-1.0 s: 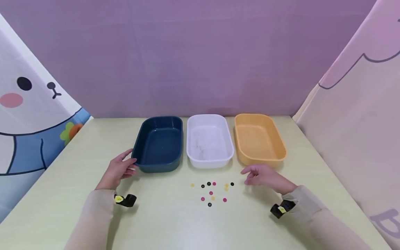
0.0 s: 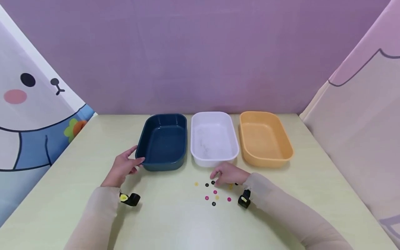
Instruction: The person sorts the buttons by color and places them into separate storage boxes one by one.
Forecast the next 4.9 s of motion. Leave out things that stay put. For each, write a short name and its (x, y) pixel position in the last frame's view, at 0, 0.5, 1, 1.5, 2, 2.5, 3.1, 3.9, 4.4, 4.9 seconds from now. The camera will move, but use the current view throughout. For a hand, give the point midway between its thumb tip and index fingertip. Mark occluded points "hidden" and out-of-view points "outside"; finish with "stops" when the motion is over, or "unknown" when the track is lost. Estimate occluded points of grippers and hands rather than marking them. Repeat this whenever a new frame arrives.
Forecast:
pink button: (215, 192) (215, 192) (215, 192) (215, 192) (215, 192) (215, 191) (216, 191) (195, 166) (177, 147) (171, 143)
right hand: (211, 184) (212, 185) (212, 186) (215, 190) (214, 193) (215, 194) (216, 193) (195, 166) (177, 147) (169, 143)

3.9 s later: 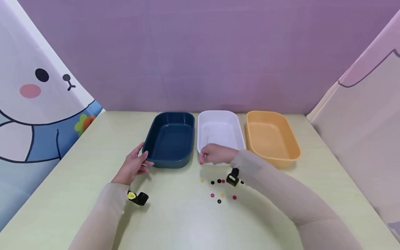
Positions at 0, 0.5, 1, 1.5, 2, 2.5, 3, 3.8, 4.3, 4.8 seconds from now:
pink button: (201, 163) (184, 145) (177, 140) (173, 141) (171, 141) (174, 150) stops
right hand: (201, 163) (183, 144) (176, 141) (171, 141) (171, 140) (174, 137) (184, 145) (229, 170) (237, 183) (238, 195)

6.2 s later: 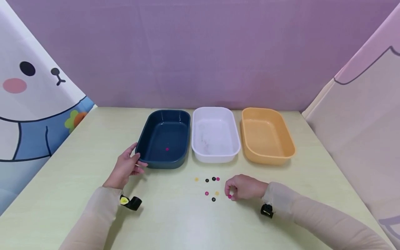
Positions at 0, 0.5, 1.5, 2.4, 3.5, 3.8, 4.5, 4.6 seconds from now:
pink button: (229, 197) (230, 193) (214, 164) (183, 145) (161, 140) (160, 140) (161, 151) (161, 151)
right hand: (230, 199) (231, 195) (213, 167) (182, 148) (160, 143) (159, 142) (155, 140) unknown

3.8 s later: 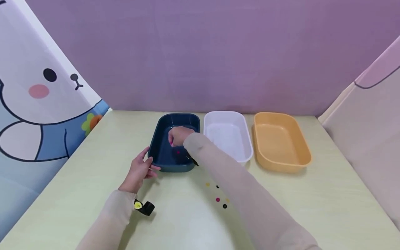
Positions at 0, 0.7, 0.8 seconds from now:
pink button: (171, 143) (172, 154) (172, 154)

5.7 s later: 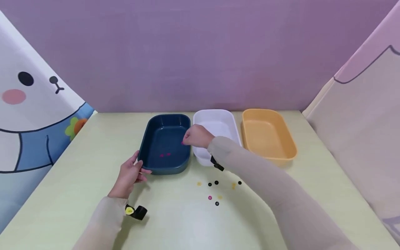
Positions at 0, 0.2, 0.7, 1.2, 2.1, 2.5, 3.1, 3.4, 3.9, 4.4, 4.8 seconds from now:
pink button: (183, 143) (177, 143) (170, 143) (161, 144) (162, 145) (167, 154) stops
right hand: (182, 145) (176, 144) (170, 142) (162, 142) (164, 143) (162, 143) (171, 148) (187, 151) (209, 162) (213, 194) (211, 202)

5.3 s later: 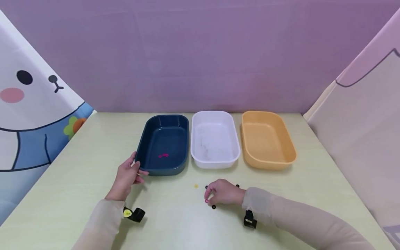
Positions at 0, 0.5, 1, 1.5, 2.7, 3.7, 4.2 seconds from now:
pink button: (207, 201) (207, 202) (207, 202) (207, 202) (203, 201) (192, 167) (179, 163)
right hand: (205, 204) (205, 205) (205, 205) (206, 204) (202, 203) (190, 170) (178, 165)

